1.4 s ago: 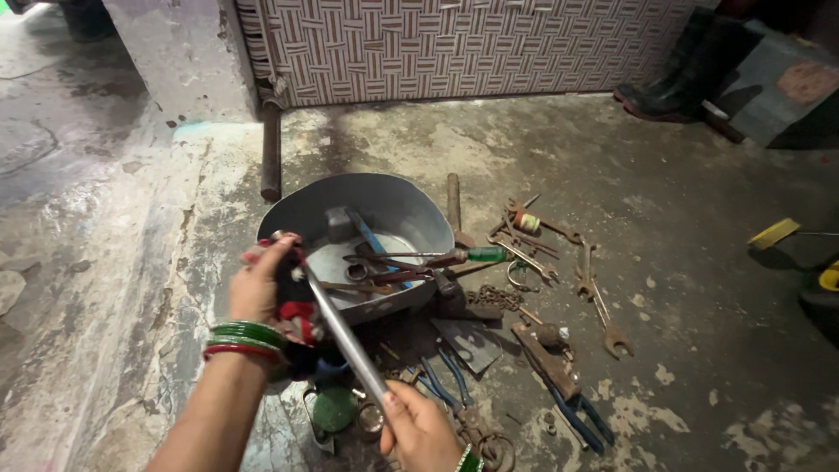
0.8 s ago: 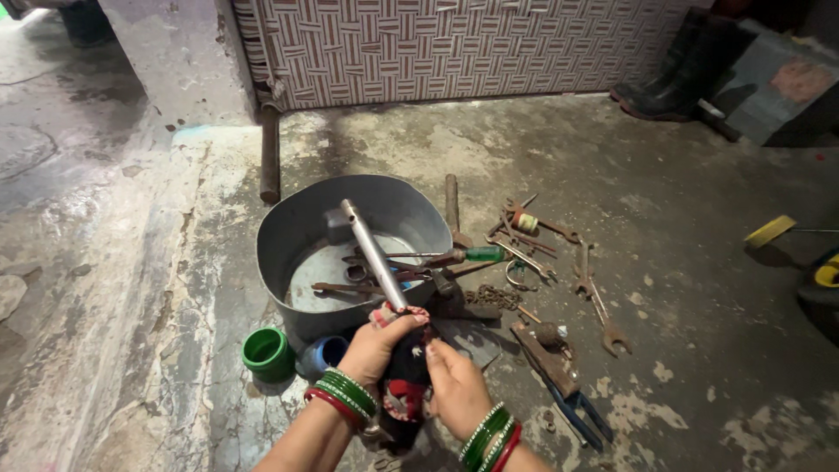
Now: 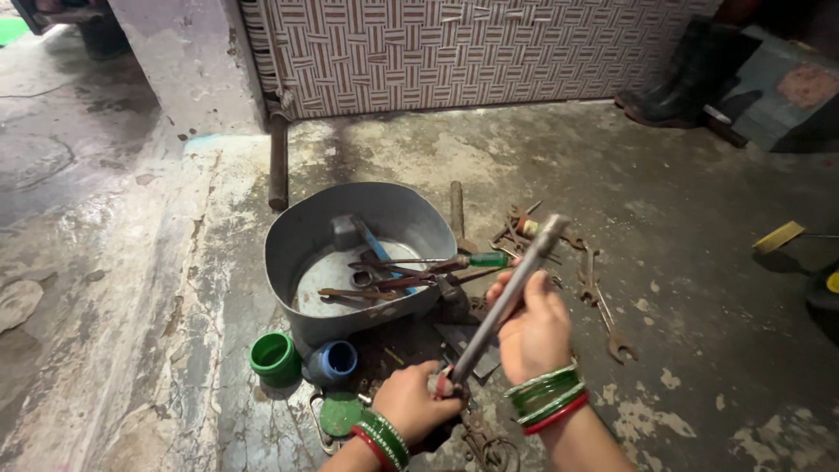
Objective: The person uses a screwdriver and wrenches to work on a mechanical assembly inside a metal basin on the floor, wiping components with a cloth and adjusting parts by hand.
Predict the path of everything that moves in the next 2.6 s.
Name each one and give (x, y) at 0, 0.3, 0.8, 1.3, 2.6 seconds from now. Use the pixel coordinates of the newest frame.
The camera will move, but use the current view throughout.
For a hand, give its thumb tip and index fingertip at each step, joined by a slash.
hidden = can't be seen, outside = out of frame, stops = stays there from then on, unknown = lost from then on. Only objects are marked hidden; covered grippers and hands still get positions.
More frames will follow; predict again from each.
silver tubular socket wrench: (505, 303) (507, 292) (406, 285) (372, 296) (370, 308)
black and red cloth: (443, 404) (399, 400) (318, 340) (376, 405) (372, 379)
left hand: (459, 402)/(441, 384) (412, 374)/(406, 359) (309, 293)/(305, 281) (369, 347)/(369, 340) (363, 326)/(366, 319)
right hand: (543, 272)/(519, 267) (591, 254)/(547, 245) (516, 266)/(476, 269) (432, 293)/(414, 292) (379, 342)/(380, 318)

